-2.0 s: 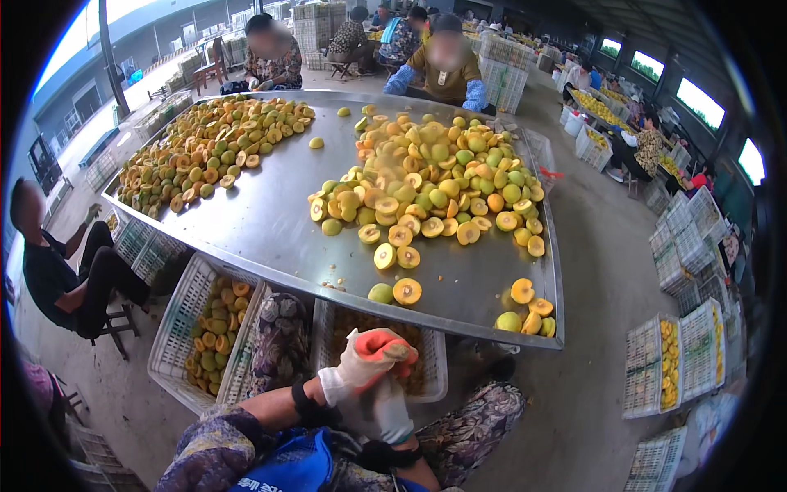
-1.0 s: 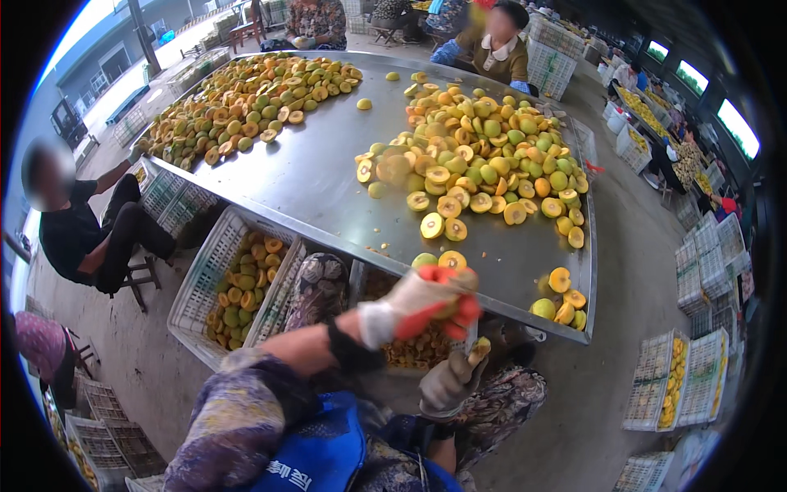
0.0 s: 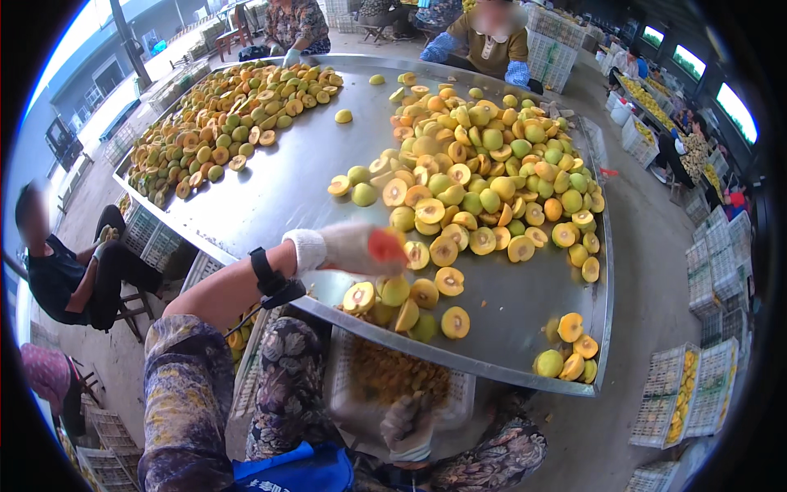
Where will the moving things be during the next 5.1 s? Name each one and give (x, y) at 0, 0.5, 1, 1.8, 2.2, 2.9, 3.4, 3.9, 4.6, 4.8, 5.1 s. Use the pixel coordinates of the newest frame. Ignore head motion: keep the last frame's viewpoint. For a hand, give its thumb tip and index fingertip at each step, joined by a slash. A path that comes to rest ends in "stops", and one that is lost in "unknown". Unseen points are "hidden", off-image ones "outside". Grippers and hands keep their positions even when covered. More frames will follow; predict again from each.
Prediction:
yellow-green peach half: hidden hidden hidden hidden hidden hidden (546, 292) (465, 371) (433, 414) (422, 414) (419, 424)
bunch of peach halves: (449, 203) (451, 209) (482, 298) (488, 320) stops
bunch of peach halves: hidden hidden (544, 235) (529, 255) (509, 270) (488, 269) (479, 247) (479, 247) (479, 247) hidden hidden
left hand: (396, 275)/(413, 258) (453, 185)/(457, 166) (470, 275)/(474, 272) (535, 265)/(551, 248) (572, 258)/(575, 253) (516, 265)/(527, 260) (543, 301)/(554, 284) (445, 377)/(484, 359) (409, 410)/(435, 371) (416, 390)/(448, 373) (428, 432)/(446, 401)
right hand: (431, 397)/(412, 402) (434, 395)/(418, 400) (429, 398)/(409, 404) (445, 405)/(427, 412) (444, 404)/(422, 413) (454, 407)/(426, 417) (447, 408)/(426, 418) (464, 420)/(455, 397) (450, 421)/(440, 413) (446, 420)/(438, 414) (438, 420)/(435, 412)

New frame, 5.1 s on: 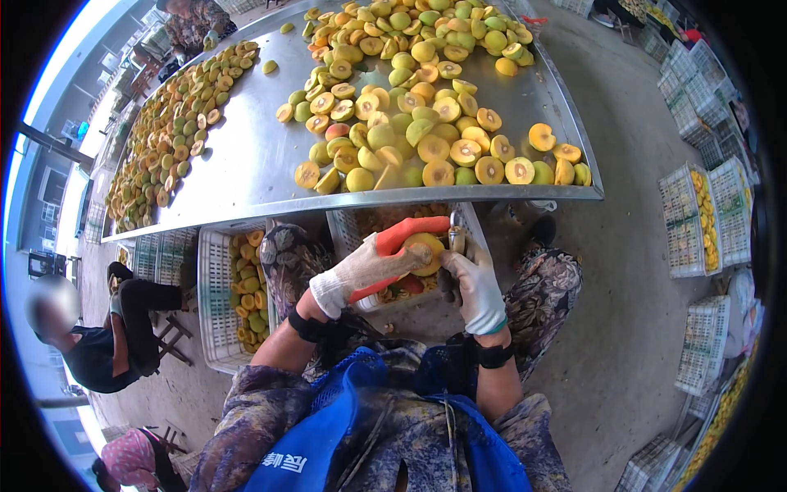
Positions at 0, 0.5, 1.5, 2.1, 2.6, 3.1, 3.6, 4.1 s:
small metal pitting knife: (456, 239) (423, 251) (417, 267) hidden hidden (410, 232) hidden hidden
yellow-green peach half: (423, 253) (401, 227) (417, 244) hidden hidden (410, 212) hidden hidden
left hand: (431, 251)/(443, 226) (375, 199)/(406, 197) (421, 222)/(432, 225) (412, 224)/(425, 216) (411, 227)/(420, 218) (396, 207)/(415, 193) (424, 206)/(437, 203) (442, 210)/(449, 202)
right hand: (445, 251)/(441, 247) (421, 256)/(409, 268) (413, 272)/(411, 260) (410, 255)/(398, 250) (403, 249)/(389, 247) (409, 234)/(393, 233) (416, 243)/(409, 235) (437, 226)/(417, 254)

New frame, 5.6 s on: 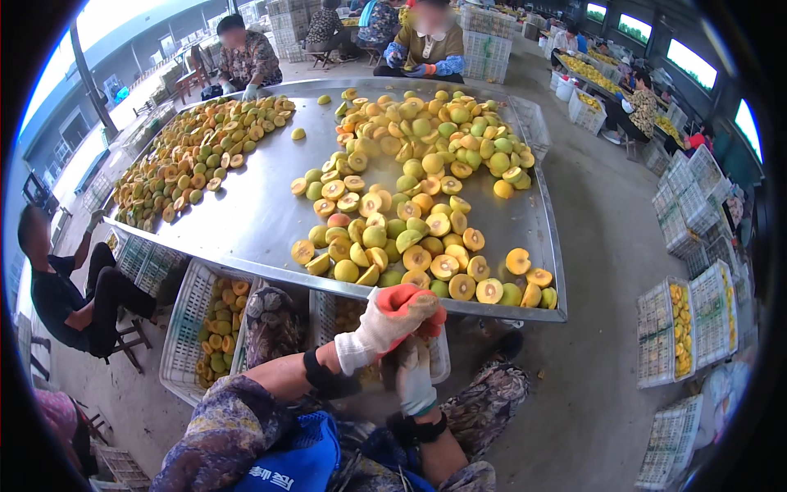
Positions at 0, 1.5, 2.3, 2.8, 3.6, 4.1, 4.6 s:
small metal pitting knife: hidden hidden (426, 316) (420, 315) (411, 330) hidden hidden
left hand: (432, 304)/(435, 309) (450, 293)/(449, 302) (450, 258)/(458, 302) (452, 271)/(457, 296) (436, 301)/(439, 314) (430, 334)/(428, 332) (439, 342)/(435, 337)
right hand: (406, 338)/(389, 337) (404, 318)/(397, 309) (423, 312)/(413, 307) (422, 311)/(416, 301) (415, 320)/(397, 338) (405, 343)/(389, 366) (423, 348)/(398, 373)

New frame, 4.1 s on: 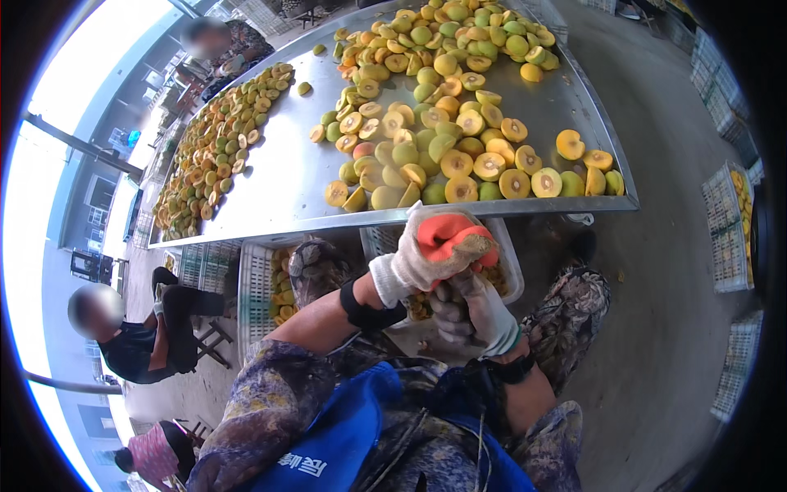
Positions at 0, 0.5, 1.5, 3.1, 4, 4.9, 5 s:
small metal pitting knife: hidden hidden (443, 270) (425, 274) hidden hidden hidden
yellow peach half with pit: (336, 193) (336, 193) (335, 188) (423, 258) hidden hidden hidden
left hand: (484, 248)/(483, 246) (496, 256)/(492, 251) (338, 183)/(339, 174) (413, 226)/(443, 239) (474, 242)/(489, 239) (499, 237)/(502, 242) (503, 232)/(506, 241)
right hand: (457, 264)/(447, 295) (479, 267)/(458, 302) (455, 252)/(432, 272) (422, 276)/(420, 271) (479, 258)/(461, 294) (493, 254)/(467, 282) (491, 251)/(468, 283)

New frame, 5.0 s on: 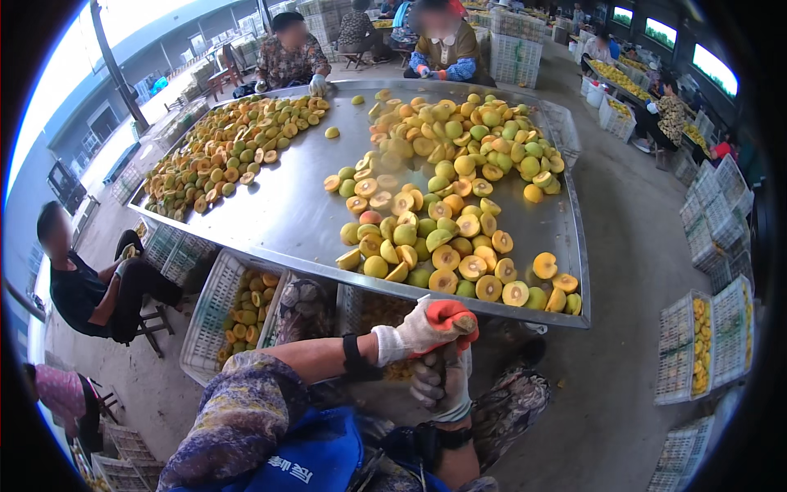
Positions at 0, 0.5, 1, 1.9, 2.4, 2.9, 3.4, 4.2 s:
left hand: (471, 326)/(470, 332) (465, 305)/(467, 320) (444, 321)/(450, 331) (455, 308)/(455, 325) (454, 308)/(454, 328) (425, 288)/(463, 311) (447, 310)/(454, 326) (282, 247)/(277, 241)
right hand: (454, 338)/(430, 358) (455, 338)/(436, 361) (424, 345)/(409, 352) (438, 339)/(419, 361) (436, 339)/(415, 342) (455, 338)/(426, 362) (431, 337)/(410, 336) (447, 330)/(433, 337)

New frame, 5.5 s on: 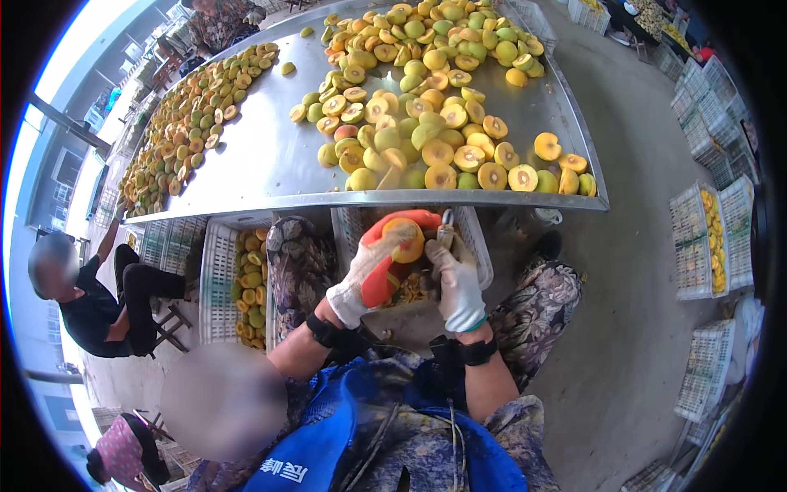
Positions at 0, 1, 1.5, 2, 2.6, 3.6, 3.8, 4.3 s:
small metal pitting knife: (444, 234) (399, 257) (398, 262) (400, 261) hidden hidden hidden hidden
orange-yellow peach half: (402, 240) (405, 233) (406, 240) (407, 242) (400, 235) hidden hidden (430, 217)
left hand: (410, 228)/(426, 215) (390, 225)/(413, 212) (400, 235)/(417, 221) (401, 233)/(413, 219) (398, 221)/(414, 227) (428, 210)/(439, 217) (429, 206)/(442, 213) (432, 191)/(449, 206)
right hand: (441, 238)/(429, 234) (396, 258)/(399, 258) (391, 261)/(398, 251) (394, 260)/(399, 254) (390, 260)/(383, 260) (417, 250)/(399, 260) (417, 244)/(403, 246) (435, 233)/(418, 266)

